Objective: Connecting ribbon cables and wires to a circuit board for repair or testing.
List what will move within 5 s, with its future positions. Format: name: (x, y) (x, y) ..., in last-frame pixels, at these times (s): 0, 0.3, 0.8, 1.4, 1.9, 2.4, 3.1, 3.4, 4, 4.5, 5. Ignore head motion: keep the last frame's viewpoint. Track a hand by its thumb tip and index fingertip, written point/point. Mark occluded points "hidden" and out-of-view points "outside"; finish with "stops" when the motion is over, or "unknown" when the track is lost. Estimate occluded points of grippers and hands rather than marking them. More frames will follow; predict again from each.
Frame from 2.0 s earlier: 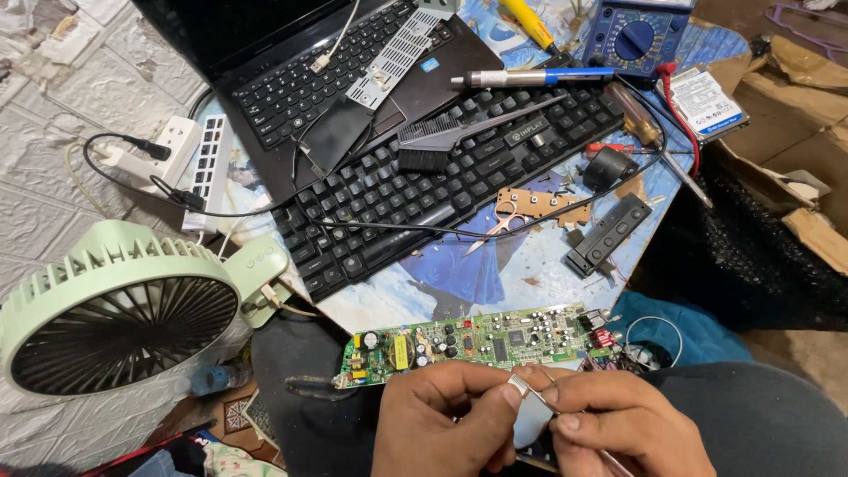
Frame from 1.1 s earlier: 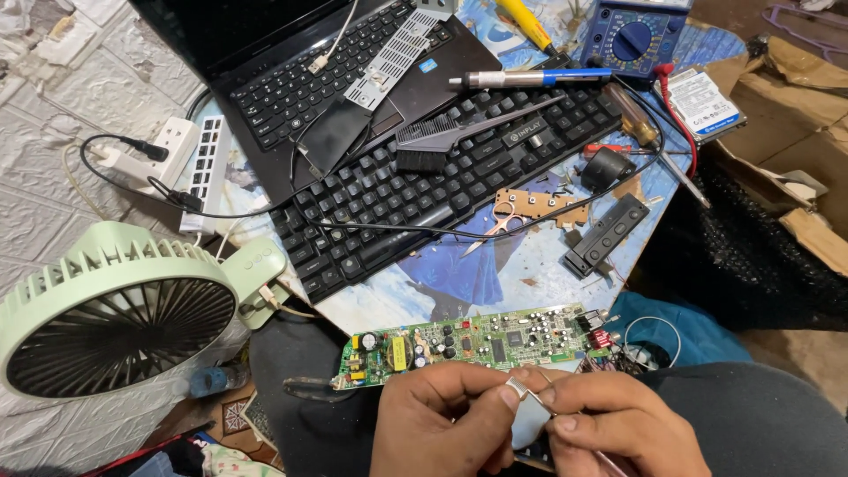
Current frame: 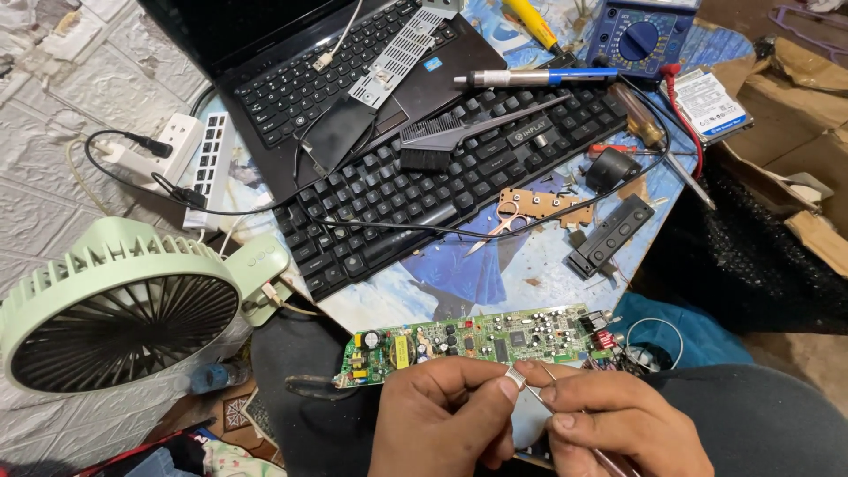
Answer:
right hand: (552, 420)/(559, 427) (556, 421)/(556, 427) (558, 428)/(556, 424) (553, 425)/(556, 425) (555, 421)/(555, 424) (553, 420)/(552, 423) (553, 427)/(545, 420) (548, 424)/(544, 415) (543, 418)/(541, 423) (545, 421)/(549, 425) (553, 422)/(551, 417)

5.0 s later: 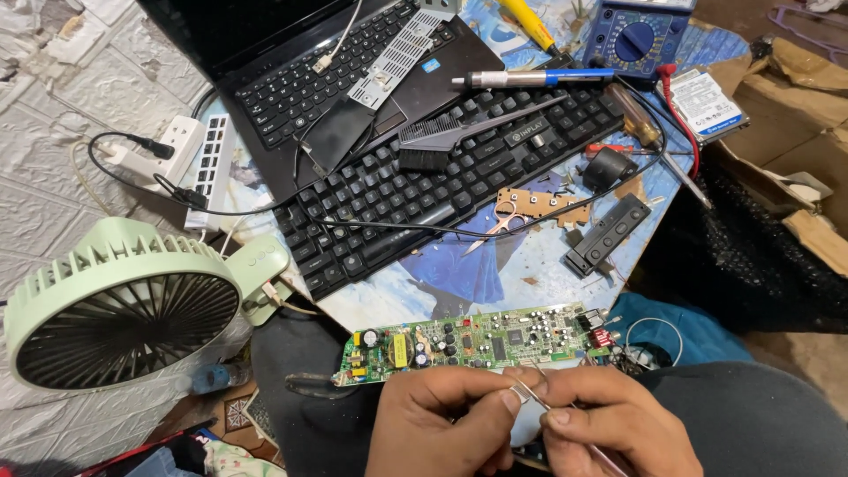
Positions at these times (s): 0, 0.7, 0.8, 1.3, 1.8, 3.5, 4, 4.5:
thin flat ribbon cable: (519, 390) (515, 382) (515, 382) (519, 385) (516, 381) (425, 442) outside outside
pink-handled metal precision tool: (578, 439) (572, 438) (572, 439) (576, 440) (619, 408) (500, 230) stops
left hand: (518, 392)/(533, 388) (516, 386)/(527, 389) (515, 387)/(528, 390) (516, 389)/(530, 388) (513, 390)/(529, 388) (417, 459)/(438, 433) outside outside
right hand: (550, 420)/(548, 415) (542, 428)/(538, 419) (540, 430)/(539, 420) (547, 432)/(540, 424) (570, 394)/(590, 385) unknown

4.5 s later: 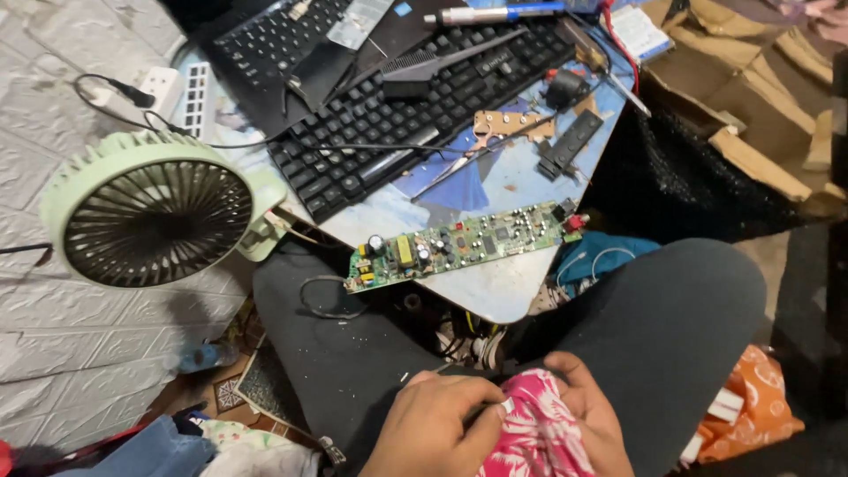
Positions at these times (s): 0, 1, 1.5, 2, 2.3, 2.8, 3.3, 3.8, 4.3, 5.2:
thin flat ribbon cable: (506, 405) (512, 411) (515, 414) hidden hidden hidden hidden (531, 416) (541, 412) (551, 420)
left hand: (498, 406)/(506, 411) (520, 418)/(506, 438) (505, 417)/(502, 432) (515, 419)/(513, 430) (519, 420)/(516, 431) (518, 417)/(516, 433) (515, 417)/(514, 436) (520, 420)/(526, 443) (538, 413)/(547, 430) (548, 420)/(562, 418)
right hand: (539, 399)/(544, 364) (534, 418)/(531, 390) (557, 393)/(544, 385) (533, 419)/(528, 407) (537, 421)/(525, 404) (535, 417)/(521, 403) (542, 423)/(529, 399) (559, 405)/(535, 390) (576, 399)/(559, 389) (563, 425)/(557, 400)

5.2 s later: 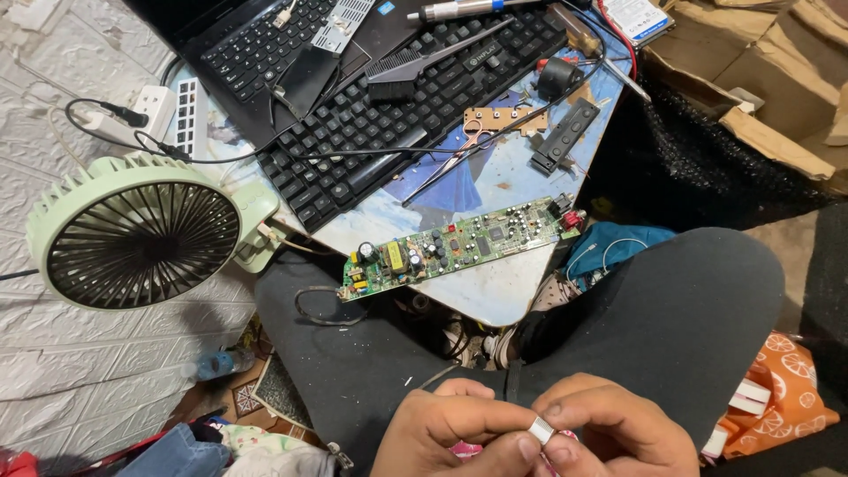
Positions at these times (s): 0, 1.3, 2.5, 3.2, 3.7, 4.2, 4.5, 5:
thin flat ribbon cable: (541, 431) (428, 384) hidden hidden hidden hidden (551, 401) (555, 370)
small narrow button circuit board: hidden (495, 384) (483, 392) (480, 391) (490, 393) (484, 403) (415, 374) hidden
left hand: (537, 432)/(553, 429) (429, 401)/(475, 327) (480, 395)/(460, 420) (476, 382)/(477, 392) (487, 382)/(489, 385) (483, 388)/(479, 407) (419, 353)/(417, 356) (459, 262)/(453, 251)
right hand: (554, 436)/(548, 410) (511, 381)/(506, 367) (487, 392)/(518, 419) (490, 379)/(504, 408) (500, 382)/(506, 411) (496, 388)/(515, 416) (544, 371)/(549, 396) (564, 361)/(565, 346)

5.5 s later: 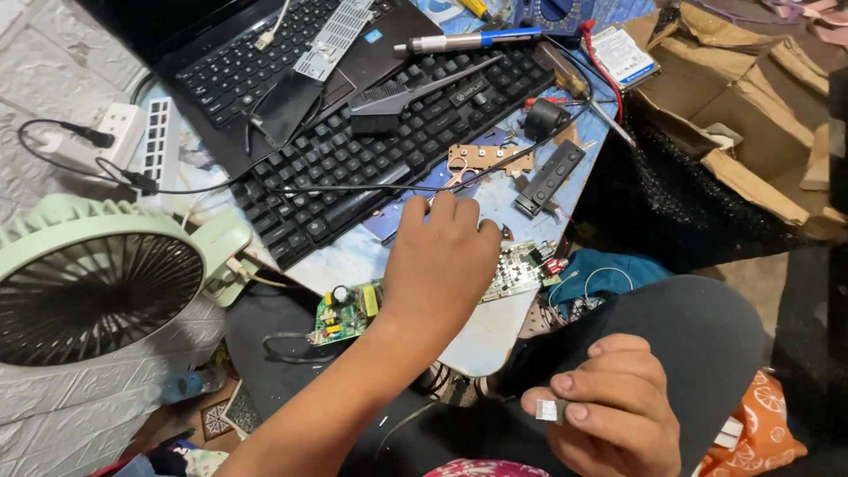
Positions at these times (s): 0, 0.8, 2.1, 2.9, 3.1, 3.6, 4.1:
thin flat ribbon cable: (549, 411) (473, 356) (446, 369) stops
pink-handled metal precision tool: (493, 168) (493, 168) (595, 220) (516, 391) stops
left hand: (462, 241)/(471, 257) (477, 354)/(484, 345) (435, 368)/(451, 357) (446, 366)/(419, 373) (448, 366)/(421, 372) stops
right hand: (527, 396)/(570, 412) (470, 369)/(481, 350) (526, 250)/(538, 203) (488, 389)/(490, 376) (486, 390)/(494, 375) (499, 386)/(492, 373) (496, 391)/(492, 376)

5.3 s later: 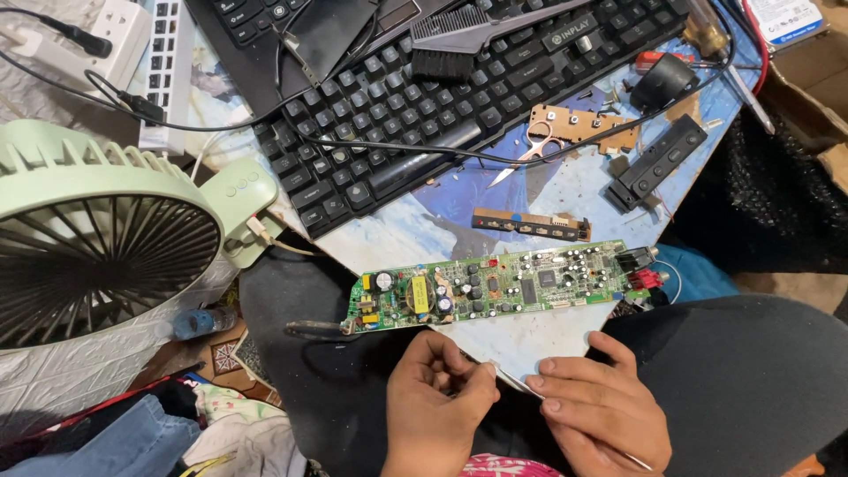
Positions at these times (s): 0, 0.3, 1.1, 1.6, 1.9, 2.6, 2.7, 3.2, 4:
right hand: (550, 409)/(545, 403) (549, 404)/(546, 398) (548, 405)/(546, 402) (547, 405)/(544, 404) (548, 402)/(545, 404) (546, 402)/(543, 405) (546, 403)/(542, 405) (542, 416)/(560, 401) (533, 413)/(542, 402)

